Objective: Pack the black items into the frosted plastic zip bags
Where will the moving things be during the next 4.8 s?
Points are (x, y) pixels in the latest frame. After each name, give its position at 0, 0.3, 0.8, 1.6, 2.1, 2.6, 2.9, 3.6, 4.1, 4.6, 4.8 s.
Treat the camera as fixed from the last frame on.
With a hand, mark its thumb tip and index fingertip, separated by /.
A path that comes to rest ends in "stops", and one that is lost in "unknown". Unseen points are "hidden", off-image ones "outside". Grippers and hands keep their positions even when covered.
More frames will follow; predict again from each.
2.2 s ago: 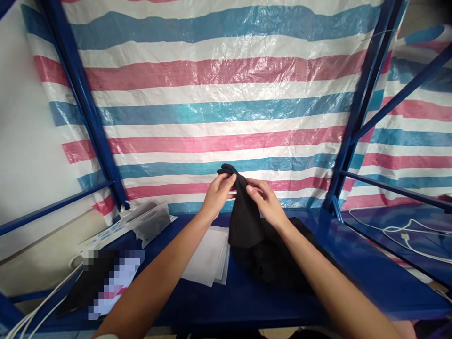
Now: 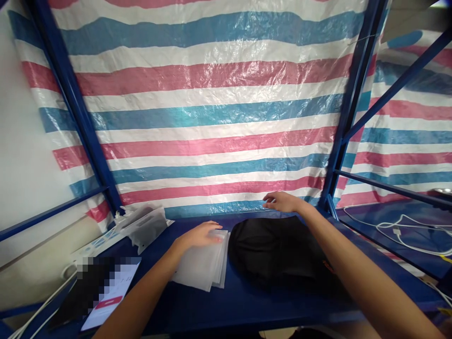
black fabric hood with orange logo: hidden hidden hidden (176, 216) (219, 220) (219, 218) (224, 219) (220, 218) (220, 223) stops
frosted plastic zip bag: (150, 229) (150, 229) (151, 227) (173, 216) (216, 221) (216, 219) (220, 219) (216, 221) (215, 226) (218, 224) (214, 223)
left hand: (222, 238)/(223, 228) (220, 234)/(222, 228) (167, 213)/(165, 209) (179, 206)/(181, 206) (217, 225)/(222, 222) (208, 223)/(210, 224) (219, 229)/(221, 232) (208, 221)/(209, 218) (212, 222)/(217, 219) (210, 216)/(213, 224) (208, 216)/(209, 225)
right hand: (263, 206)/(263, 202) (230, 218)/(232, 215) (230, 221)/(230, 220) (231, 222)/(230, 223) (230, 223)/(226, 223) (230, 219)/(225, 211) (223, 228)/(217, 230) (241, 214)/(236, 214) (227, 225)/(220, 216) (226, 224)/(223, 219) (228, 220)/(226, 219)

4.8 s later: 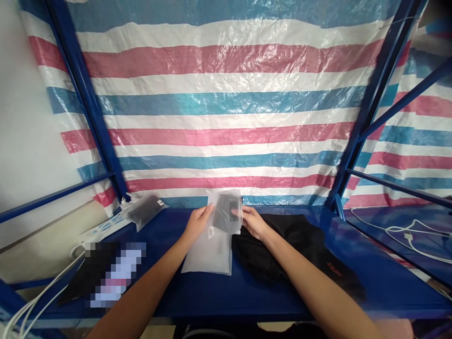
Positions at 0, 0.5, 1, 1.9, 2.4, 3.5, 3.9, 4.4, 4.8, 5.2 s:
black fabric hood with orange logo: (227, 214) (238, 209) (237, 207) (233, 210) (227, 219) (232, 210) (246, 199) (246, 202) (245, 207) (233, 214)
frosted plastic zip bag: (224, 213) (205, 198) (216, 199) (204, 199) (206, 211) (210, 210) (202, 202) (200, 218) (210, 241) (210, 241)
left hand: (213, 207)/(212, 216) (194, 198)/(201, 202) (217, 219)/(219, 215) (194, 196)/(192, 196) (222, 215)/(225, 210) (215, 216)/(215, 209) (199, 197)/(198, 195) (203, 204)/(206, 198) (233, 224)/(233, 213) (232, 221)/(227, 197)
right hand: (233, 212)/(231, 211) (244, 202)/(236, 202) (242, 203)/(239, 205) (237, 211)/(233, 206) (233, 225)/(220, 215) (234, 212)/(233, 204) (251, 196)/(249, 194) (251, 196)/(250, 197) (252, 196)/(257, 202) (243, 200)/(229, 207)

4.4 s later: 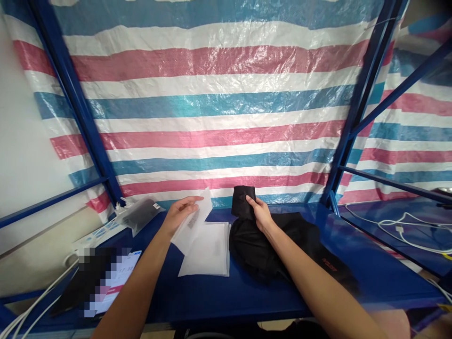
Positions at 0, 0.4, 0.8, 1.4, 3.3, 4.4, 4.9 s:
black fabric hood with orange logo: (243, 202) (242, 208) (229, 215) (227, 219) (303, 237) (281, 248) (281, 248)
frosted plastic zip bag: (193, 221) (203, 244) stops
left hand: (199, 207)/(202, 200) (230, 225)/(230, 214) (228, 222)/(223, 199) (224, 218)/(227, 211) (250, 182)/(251, 188) unknown
right hand: (247, 196)/(246, 197) (248, 196)/(253, 202) (239, 200)/(226, 208) (231, 232)/(222, 216) (319, 181)/(316, 181) (270, 217)/(269, 212) (231, 201)/(230, 200)

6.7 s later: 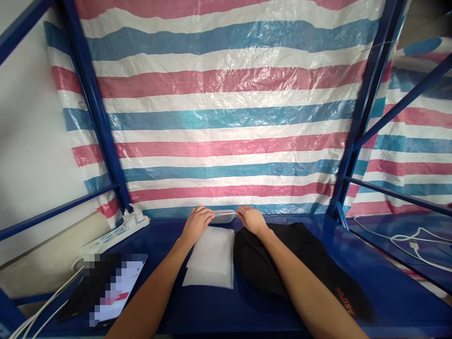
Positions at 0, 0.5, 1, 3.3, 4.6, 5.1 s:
left hand: (214, 216)/(217, 217) (179, 232)/(182, 223) (109, 269)/(105, 250) unknown

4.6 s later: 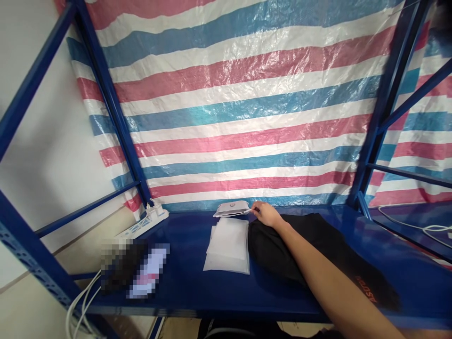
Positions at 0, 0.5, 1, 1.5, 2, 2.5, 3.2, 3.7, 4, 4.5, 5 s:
black fabric hood with orange logo: (232, 209) (232, 209) (232, 208) (237, 207) (237, 211) (238, 214) (243, 212) (248, 212) (241, 215) (245, 208) (254, 206)
frosted plastic zip bag: (232, 209) (232, 209) (232, 208) (236, 207) (235, 214) (238, 214) (231, 206) (216, 205) (224, 209) (227, 204) (218, 214)
right hand: (253, 211)/(252, 213) (253, 211)/(252, 213) (253, 210)/(251, 212) (251, 209)/(249, 211) (242, 214)/(234, 204) (237, 215)/(234, 209) (244, 208)/(241, 207) (252, 208)/(245, 211) (245, 214)/(241, 212) (248, 205)/(245, 206) (256, 198)/(247, 203)

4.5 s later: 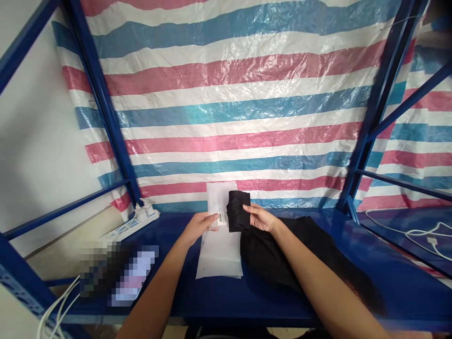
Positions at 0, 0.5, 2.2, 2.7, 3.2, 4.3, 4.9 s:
black fabric hood with orange logo: (239, 211) (248, 209) (247, 204) (246, 204) (245, 201) (282, 226) (290, 250)
frosted plastic zip bag: (221, 206) (211, 216) (217, 239) stops
left hand: (219, 215)/(222, 216) (208, 206)/(208, 204) (132, 245)/(127, 243) (127, 257)/(113, 253) (155, 239)/(149, 228) (228, 199)/(229, 191) (255, 253)/(261, 251)
right hand: (242, 208)/(239, 209) (250, 201)/(241, 206) (254, 197)/(243, 199) (253, 198)/(242, 200) (258, 191)/(242, 195) (306, 222)/(298, 215) (330, 286)/(319, 272)

